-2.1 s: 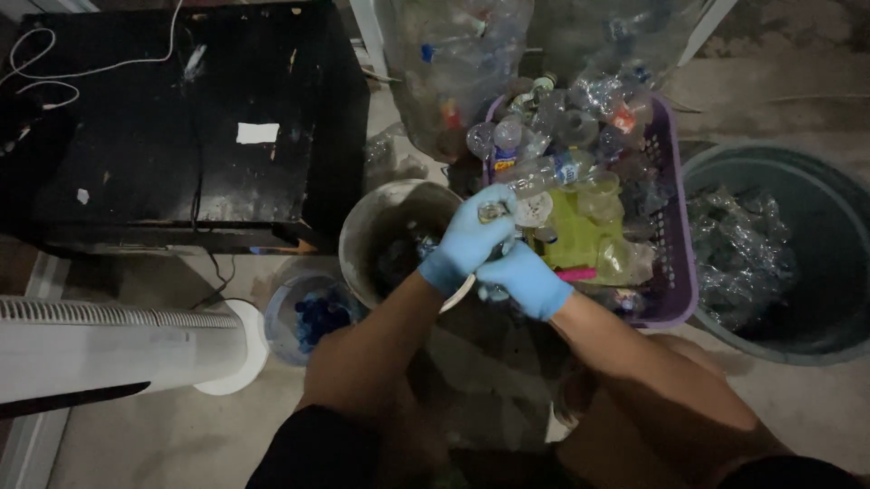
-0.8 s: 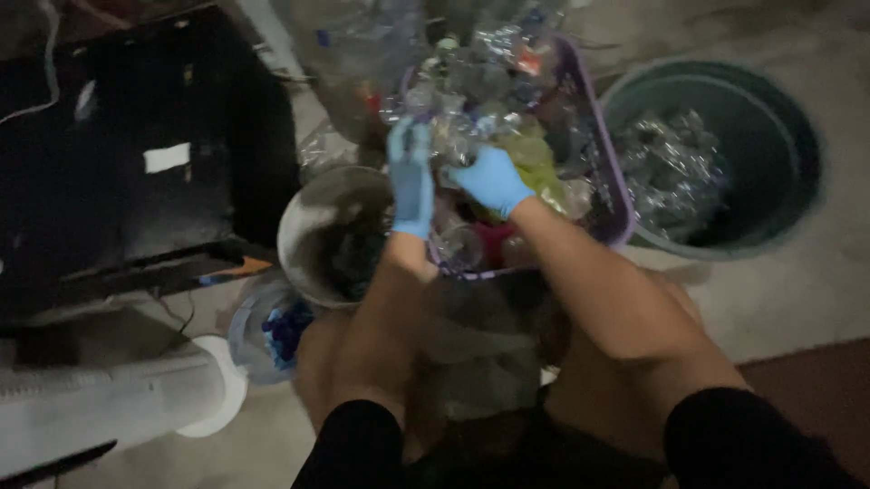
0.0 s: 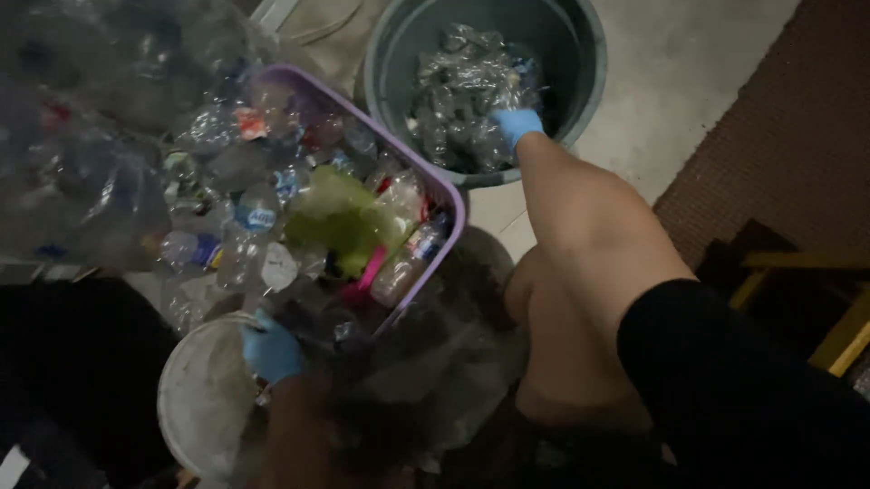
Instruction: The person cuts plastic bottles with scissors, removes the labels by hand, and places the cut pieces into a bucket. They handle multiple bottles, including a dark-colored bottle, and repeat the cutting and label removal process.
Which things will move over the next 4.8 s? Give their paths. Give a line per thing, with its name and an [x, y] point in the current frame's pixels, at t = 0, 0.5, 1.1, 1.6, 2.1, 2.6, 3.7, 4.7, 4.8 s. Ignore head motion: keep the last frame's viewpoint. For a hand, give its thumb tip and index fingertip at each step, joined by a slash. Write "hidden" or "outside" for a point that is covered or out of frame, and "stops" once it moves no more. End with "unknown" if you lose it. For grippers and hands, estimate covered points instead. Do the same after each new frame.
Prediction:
crushed clear plastic bottle: [500, 109] [491, 127] hidden hidden hidden hidden hidden hidden hidden
clear bottle with blue neck ring: [356, 141] [356, 141] [356, 141] [337, 127] [303, 128] [262, 328] [181, 349] [166, 361] [167, 365]
blue plastic bottle label: hidden hidden hidden hidden hidden [225, 351] [155, 371] [140, 386] [134, 389]
left hand: [259, 312]/[259, 326] [250, 329]/[254, 335] [252, 330]/[243, 326] [249, 323]/[247, 328] [250, 316]/[245, 325] [182, 341]/[192, 305] [113, 365]/[107, 352] [99, 378]/[111, 364] [97, 376]/[98, 368]
right hand: [490, 115]/[502, 121] [491, 116]/[501, 126] [444, 63]/[446, 60] [348, 120]/[343, 111] [289, 121]/[290, 102] [225, 289]/[170, 315] [223, 419]/[207, 368] [220, 442]/[209, 378] [233, 441]/[207, 361]

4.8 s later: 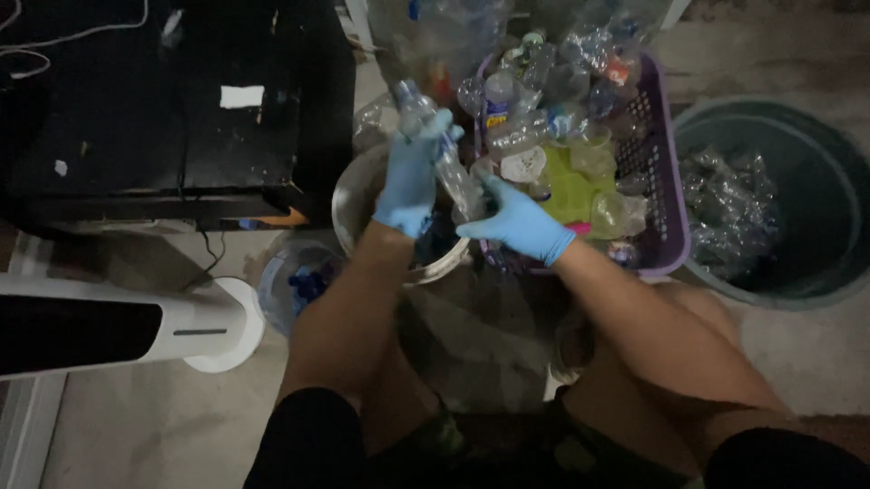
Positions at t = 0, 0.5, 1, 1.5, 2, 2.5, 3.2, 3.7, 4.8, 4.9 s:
clear bottle with blue neck ring: [442, 152] [427, 140] [435, 141] [436, 140] [441, 137] [439, 135] [442, 137] [409, 118] [465, 146] [480, 163]
dark-handled scissors: [493, 253] [493, 253] [496, 235] [518, 187] [498, 197] [493, 198] [492, 202] [526, 201] [505, 244] [505, 244]
blue plastic bottle label: [444, 143] [429, 133] [435, 137] [434, 132] [439, 127] [438, 125] [443, 131] [406, 111] [468, 136] [481, 168]
left hand: [448, 113]/[435, 109] [428, 106]/[426, 92] [441, 113]/[436, 96] [425, 111]/[435, 94] [424, 109]/[440, 89] [425, 109]/[437, 89] [435, 114]/[439, 87] [391, 95]/[400, 78] [447, 129]/[461, 118] [472, 134]/[482, 123]
right hand: [457, 236]/[478, 178] [504, 254]/[508, 227] [498, 248]/[503, 228] [529, 203]/[520, 182] [512, 220]/[486, 204] [506, 221]/[482, 210] [492, 218]/[491, 218] [521, 220]/[531, 215] [519, 162]/[502, 146] [515, 160]/[497, 158]

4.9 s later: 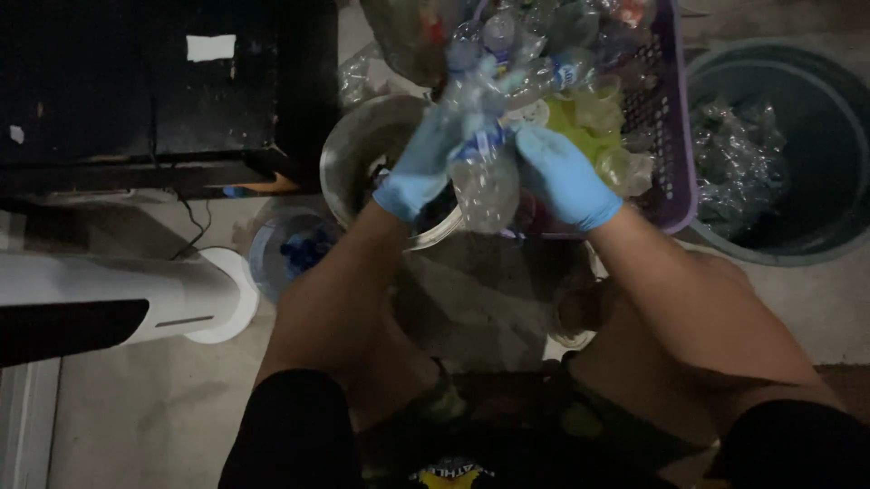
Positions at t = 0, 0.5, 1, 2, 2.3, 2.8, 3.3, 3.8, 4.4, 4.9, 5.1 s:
clear bottle with blue neck ring: [478, 136] [516, 127] [509, 123] [511, 126] [513, 125] [515, 121] [513, 122] [520, 119] [511, 118] [521, 119] [513, 111]
blue plastic bottle label: [480, 141] [525, 114] [519, 112] [494, 132] [518, 144] [516, 138] [504, 124] [495, 124] [481, 118] stops
left hand: [470, 104]/[481, 92] [515, 146]/[504, 119] [503, 132]/[499, 128] [472, 120]/[474, 110] [491, 137]/[495, 124] [504, 149]/[501, 134] [502, 121]/[478, 116] [484, 114]/[475, 107] [476, 111]/[465, 123] [475, 123]/[470, 106] [474, 124]/[472, 108]
right hand: [517, 132]/[497, 131] [522, 109]/[520, 115] [515, 116]/[514, 116] [485, 171]/[538, 77] [500, 171]/[535, 79] [498, 162]/[550, 64] [516, 164]/[509, 140] [515, 142]/[512, 125] [507, 146]/[507, 136] [509, 146]/[526, 100] [513, 137]/[564, 52]

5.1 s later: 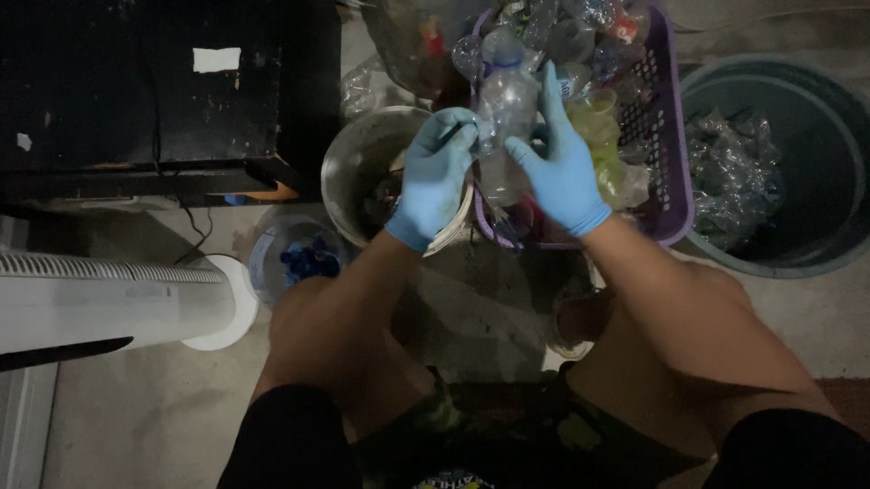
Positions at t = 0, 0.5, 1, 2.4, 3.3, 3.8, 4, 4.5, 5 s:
clear bottle with blue neck ring: [507, 122] [486, 151] [508, 141] [516, 146] [475, 136] [470, 139] [470, 142] [469, 151] [477, 171]
blue plastic bottle label: [481, 133] [475, 146] [488, 141] [444, 133] [405, 200] [407, 199] [411, 199] hidden hidden
left hand: [469, 135]/[467, 120] [475, 144]/[470, 133] [493, 136]/[466, 116] [448, 141]/[455, 126] [405, 207]/[403, 201] [403, 198]/[405, 193] [405, 209]/[403, 209] [394, 102]/[429, 89] [448, 132]/[487, 92]
right hand: [507, 147]/[555, 66] [498, 158]/[525, 95] [503, 151]/[506, 116] [533, 145]/[525, 110] [492, 138]/[486, 129] [488, 145]/[474, 117] [488, 145]/[475, 116] [483, 143]/[470, 129] [519, 183]/[464, 182]

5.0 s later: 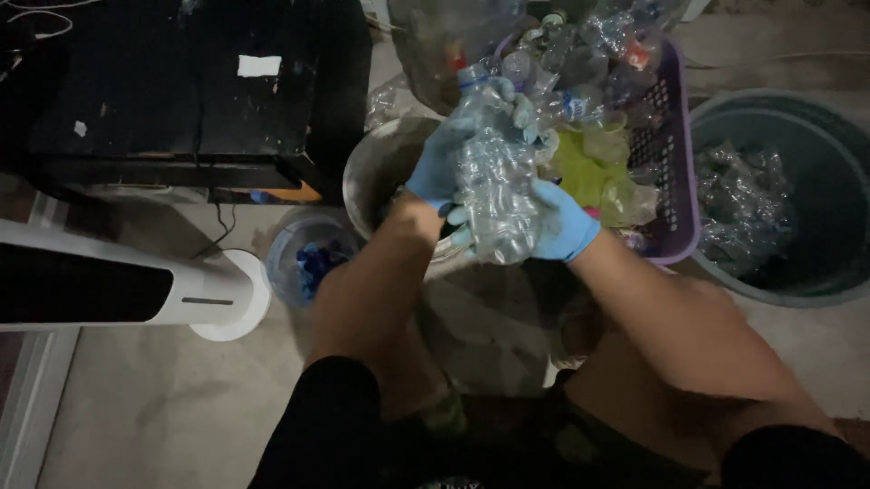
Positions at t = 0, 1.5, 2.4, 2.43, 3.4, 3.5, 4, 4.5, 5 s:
clear bottle with blue neck ring: [493, 170] [507, 135] [475, 159] [476, 159] [489, 174] [489, 169] [596, 107] [792, 189] [738, 265]
left hand: [470, 131]/[507, 96] [541, 97]/[511, 93] [487, 108]/[483, 126] [491, 112]/[485, 131] [496, 139]/[493, 145] [496, 132]/[493, 137] [483, 128]/[480, 126] [477, 158]/[467, 158] [484, 163]/[468, 149]
right hand: [532, 184]/[480, 182] [496, 173]/[504, 171] [470, 192]/[485, 183] [470, 194]/[485, 183] [491, 205]/[501, 194] [488, 202]/[502, 196] [608, 137]/[606, 135] [809, 194]/[793, 197] [745, 272]/[743, 275]

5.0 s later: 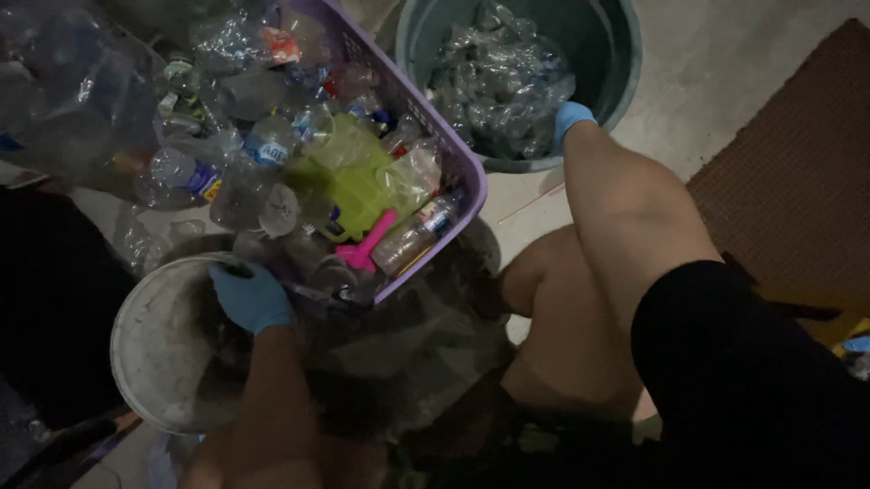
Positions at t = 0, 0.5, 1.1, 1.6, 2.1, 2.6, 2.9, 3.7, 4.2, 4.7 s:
clear bottle with blue neck ring: [544, 106] [527, 95] hidden hidden hidden hidden hidden hidden hidden hidden
dark-handled scissors: [333, 299] [333, 299] [333, 299] [333, 299] [333, 299] [333, 299] [333, 299] [346, 273] [313, 260] [201, 318]
clear bottle with pink and purple label: [419, 232] [419, 232] [419, 232] [415, 235] [380, 241] [272, 322] [205, 368] [130, 310] [113, 343] [86, 343]
left hand: [244, 263]/[220, 263] [236, 265]/[234, 268] [244, 269]/[233, 270] [253, 263]/[226, 267] [249, 261]/[228, 262] [188, 273]/[186, 249] [250, 360]/[209, 317] [160, 291]/[126, 274] [95, 339]/[115, 300] [62, 345]/[92, 315]
right hand: [552, 108]/[554, 109] [544, 105]/[547, 107] [432, 204]/[429, 182] [445, 236]/[454, 210] [422, 232]/[397, 195] [316, 275]/[252, 261] [223, 335]/[140, 355] [362, 296]/[365, 271] [335, 276]/[342, 259] [207, 357]/[201, 315]

